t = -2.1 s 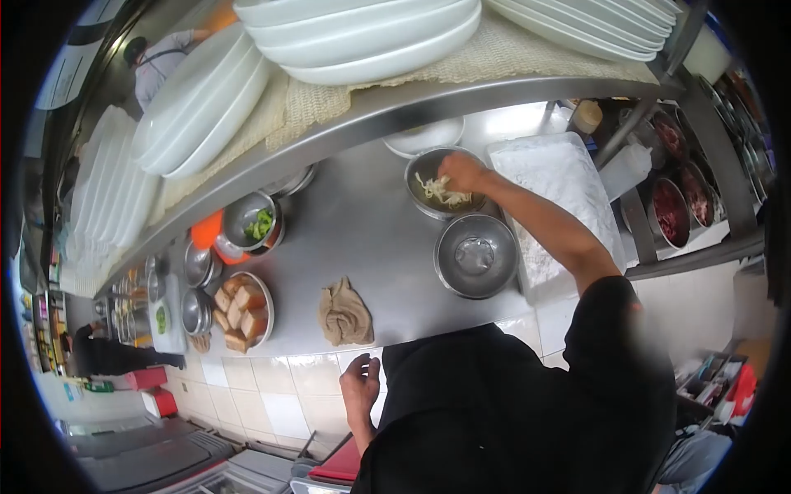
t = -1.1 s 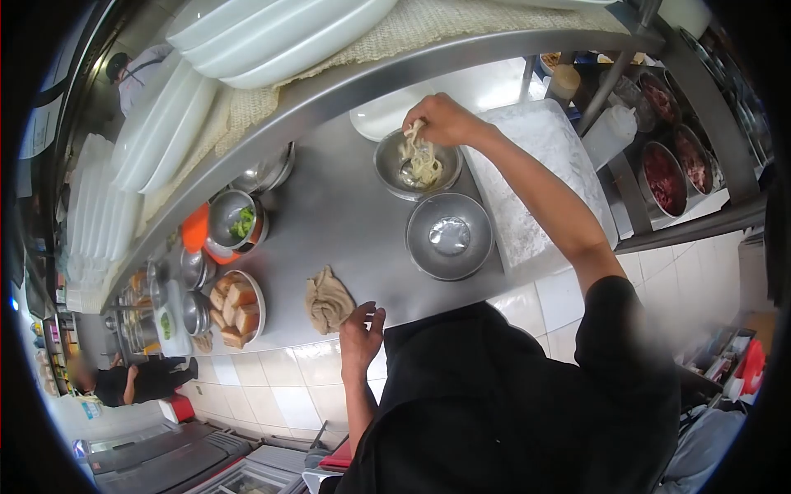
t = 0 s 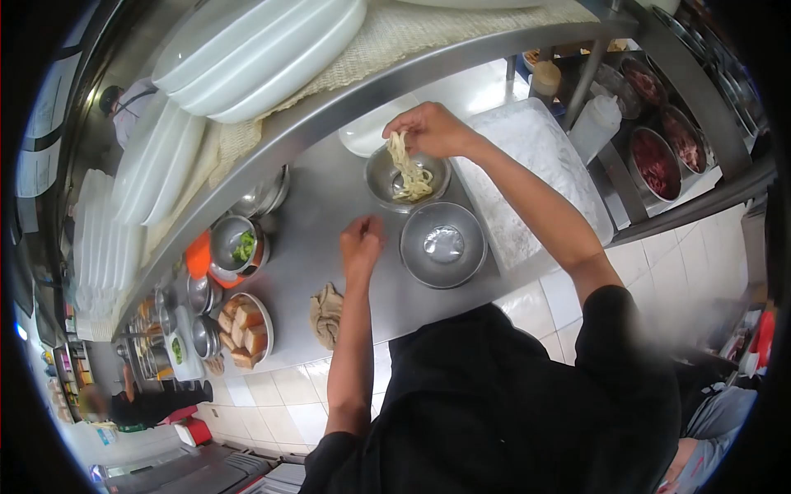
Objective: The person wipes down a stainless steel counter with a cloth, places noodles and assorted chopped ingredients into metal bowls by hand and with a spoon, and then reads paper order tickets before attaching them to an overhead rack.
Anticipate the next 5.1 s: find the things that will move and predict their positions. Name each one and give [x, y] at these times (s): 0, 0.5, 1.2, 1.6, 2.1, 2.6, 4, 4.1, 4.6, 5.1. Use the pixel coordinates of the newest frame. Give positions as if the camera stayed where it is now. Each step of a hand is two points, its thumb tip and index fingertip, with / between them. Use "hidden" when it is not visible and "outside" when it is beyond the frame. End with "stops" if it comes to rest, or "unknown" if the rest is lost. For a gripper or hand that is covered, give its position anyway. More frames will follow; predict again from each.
metal mixing bowl: [407, 177] [407, 177] [342, 217] [320, 283] [288, 353] [282, 381] [272, 388] [274, 392] [293, 437] [267, 461]
bunch of pale noodles: [409, 173] [411, 171] [339, 224] [294, 312] [258, 397] [250, 427] [277, 419] [283, 423] [275, 448] [269, 465]
left hand: [378, 215]/[377, 217] [379, 189]/[363, 196] [310, 248]/[307, 238] [296, 318]/[292, 308] [277, 381]/[274, 376] [273, 405]/[268, 401] [270, 412]/[268, 411] [272, 415]/[271, 415] [296, 454]/[293, 455] [278, 478]/[281, 482]
right hand: [408, 134]/[389, 132] [402, 123]/[389, 120] [332, 188]/[318, 189] [278, 265]/[264, 258] [226, 364]/[229, 356] [221, 399]/[231, 403] [279, 427]/[261, 402] [290, 432]/[266, 408] [302, 458]/[311, 447] [253, 460]/[255, 458]

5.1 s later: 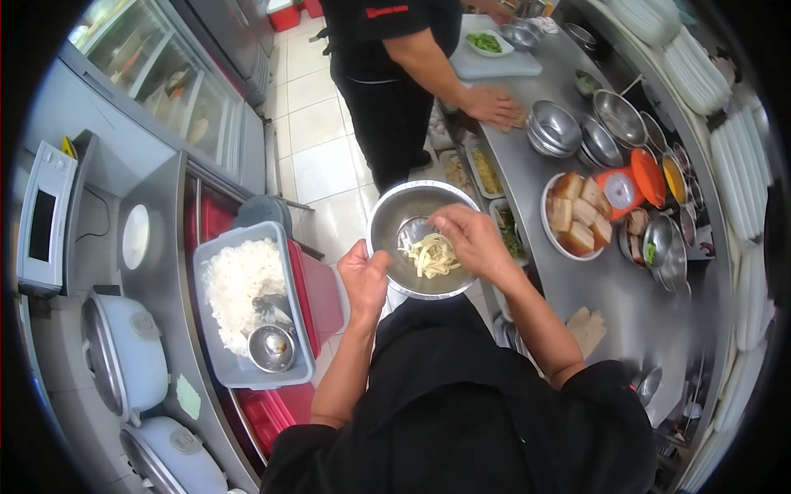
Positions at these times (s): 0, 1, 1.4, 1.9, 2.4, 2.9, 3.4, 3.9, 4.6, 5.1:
metal mixing bowl: [425, 240] [246, 184] [257, 87] hidden hidden hidden [279, 109] [283, 141] [301, 260] [400, 359]
bunch of pale noodles: [433, 254] [277, 67] [255, 43] outside outside hidden hidden hidden hidden hidden
left hand: [382, 251]/[377, 260] [223, 180]/[218, 182] [233, 80]/[234, 79] [228, 84]/[225, 83] [271, 28]/[274, 28] [316, 28]/[315, 25] [287, 81]/[286, 77] [294, 121]/[294, 113] [311, 239]/[316, 223] [418, 346]/[419, 336]
right hand: [438, 220]/[435, 218] [231, 168]/[245, 161] [246, 35]/[249, 42] outside outside [284, 102]/[283, 115] [247, 144]/[247, 153] [260, 168]/[261, 181] [269, 207]/[266, 216] [287, 306]/[288, 308]

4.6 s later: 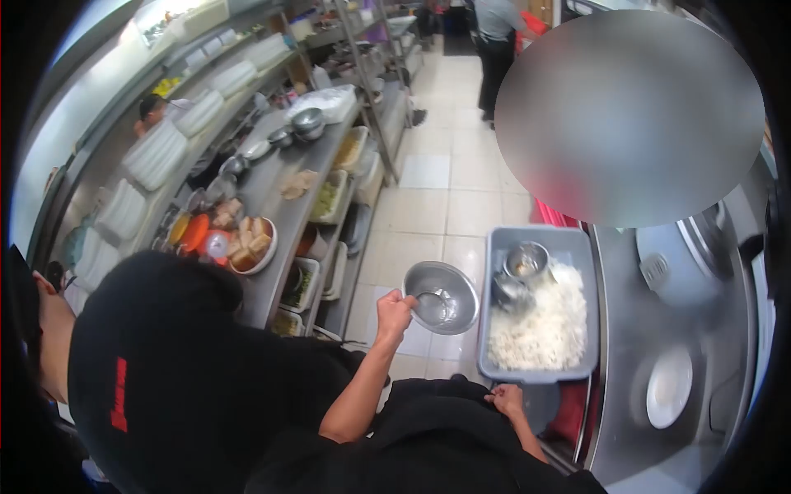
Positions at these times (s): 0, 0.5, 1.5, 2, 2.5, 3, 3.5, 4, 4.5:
metal mixing bowl: [440, 298] [399, 213] [278, 153] [267, 127] [267, 133] [267, 139] [280, 133] stops
left hand: [413, 297]/[400, 303] [376, 206]/[371, 209] [272, 154]/[272, 156] [263, 129]/[264, 131] [240, 185]/[246, 185] [253, 137]/[257, 143] [232, 105]/[230, 109] [200, 78]/[186, 85] [195, 74]/[188, 73]
right hand: [482, 396]/[491, 390] [488, 288]/[490, 288] [440, 205]/[448, 207] [411, 175]/[411, 177] [436, 184]/[442, 188] [368, 101]/[371, 105] [298, 35]/[296, 36] [232, 36]/[227, 45] [229, 41]/[226, 45]

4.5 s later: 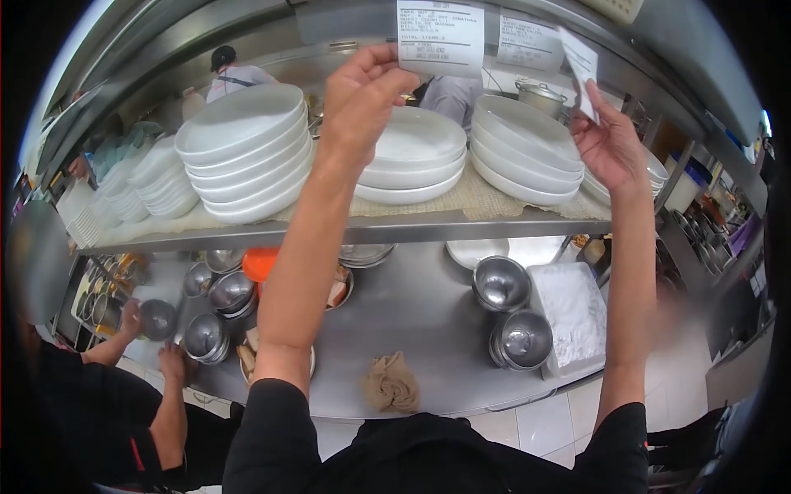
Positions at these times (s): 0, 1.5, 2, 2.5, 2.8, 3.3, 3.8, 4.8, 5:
dull grey metal mixing bowl: [524, 338] [524, 338] [524, 338] [524, 338] [524, 338] [563, 331] [675, 373] [719, 297] [718, 297]
paper order ticket: [580, 72] [459, 56] [399, 68] hidden hidden hidden hidden hidden hidden
paper order ticket: [440, 37] [388, 44] hidden hidden hidden hidden hidden hidden hidden
metal spoon: hidden hidden hidden hidden hidden hidden hidden [742, 255] [713, 262]
left hand: [414, 74]/[410, 50] [373, 41]/[373, 43] [344, 60]/[347, 49] [337, 130]/[337, 113] [506, 320]/[494, 311] [533, 315]/[532, 312] [664, 327]/[664, 324] [747, 289]/[746, 285] [708, 245]/[708, 235]
right hand: [592, 82]/[579, 80] [479, 35]/[476, 48] [463, 6]/[498, 45] [567, 143]/[565, 145] [569, 290]/[572, 297] [629, 420]/[626, 422] [694, 373]/[689, 372] [729, 286]/[726, 286] [724, 283]/[722, 283]

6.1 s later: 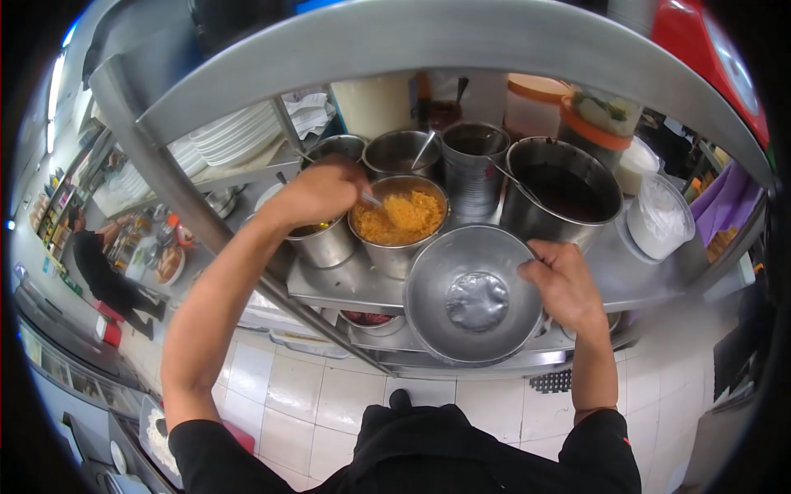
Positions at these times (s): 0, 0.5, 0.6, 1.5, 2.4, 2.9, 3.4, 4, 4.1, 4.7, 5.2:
dull grey metal mixing bowl: [475, 295] [471, 301] [471, 302] [472, 298] [474, 299] [468, 302] [463, 304] [457, 322] [454, 330] [497, 356] [489, 361]
metal spoon: [386, 207] [399, 183] [380, 198] [445, 241] [395, 221] [402, 191] [382, 186] [379, 218] stops
portion of orange-yellow crumbs: [405, 212] [476, 325] [474, 326] [477, 324] [477, 323] [475, 323] [463, 313] [452, 332] [450, 339] [502, 365] [493, 371]
left hand: [353, 188]/[362, 191] [352, 184]/[371, 170] [351, 191]/[361, 178] [398, 226]/[422, 217] [372, 199]/[381, 205] [369, 188]/[383, 181] [340, 187]/[354, 179] [401, 280]/[386, 288] [408, 299]/[403, 308] [453, 349]/[463, 350] [444, 359]/[450, 365]
right hand: [530, 266]/[529, 273] [525, 264]/[524, 270] [524, 265]/[525, 271] [527, 257]/[524, 269] [524, 262]/[519, 269] [525, 261]/[517, 269] [522, 272]/[518, 268] [525, 298]/[518, 296] [525, 306]/[517, 306] [631, 86]/[626, 76] [616, 78]/[612, 68]

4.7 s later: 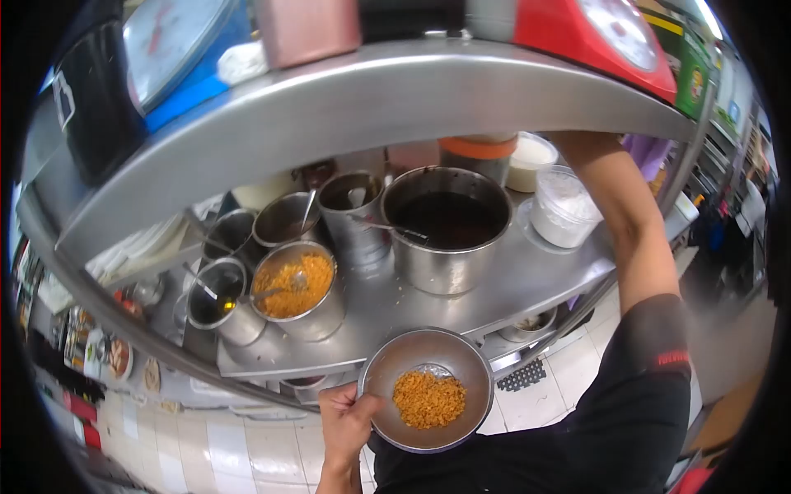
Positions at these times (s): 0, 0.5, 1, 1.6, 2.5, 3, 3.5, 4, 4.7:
dull grey metal mixing bowl: [425, 390] [419, 397] [415, 400] [425, 398] [283, 464] [230, 456] [209, 460] [153, 451] [105, 449]
portion of orange-yellow crumbs: [429, 399] [423, 406] [420, 409] [428, 408] [286, 473] [235, 463] [213, 463] [156, 453] [107, 447]
bunch of green leaves: hidden hidden hidden hidden [272, 451] [218, 445] [201, 457] [149, 450] [103, 449]
left hand: [375, 396]/[385, 395] [372, 406]/[379, 410] [370, 414]/[378, 410] [376, 406]/[383, 409] [255, 465]/[258, 469] [215, 464]/[220, 462] [207, 477]/[210, 477] [156, 466]/[154, 462] [107, 457]/[106, 456]
right hand: [509, 86]/[504, 76] [493, 82]/[488, 73] [490, 65]/[486, 55] [513, 45]/[511, 41] [271, 447]/[245, 439] [210, 454]/[193, 442] [189, 430]/[185, 425] [141, 419]/[143, 416] [97, 418]/[96, 416]

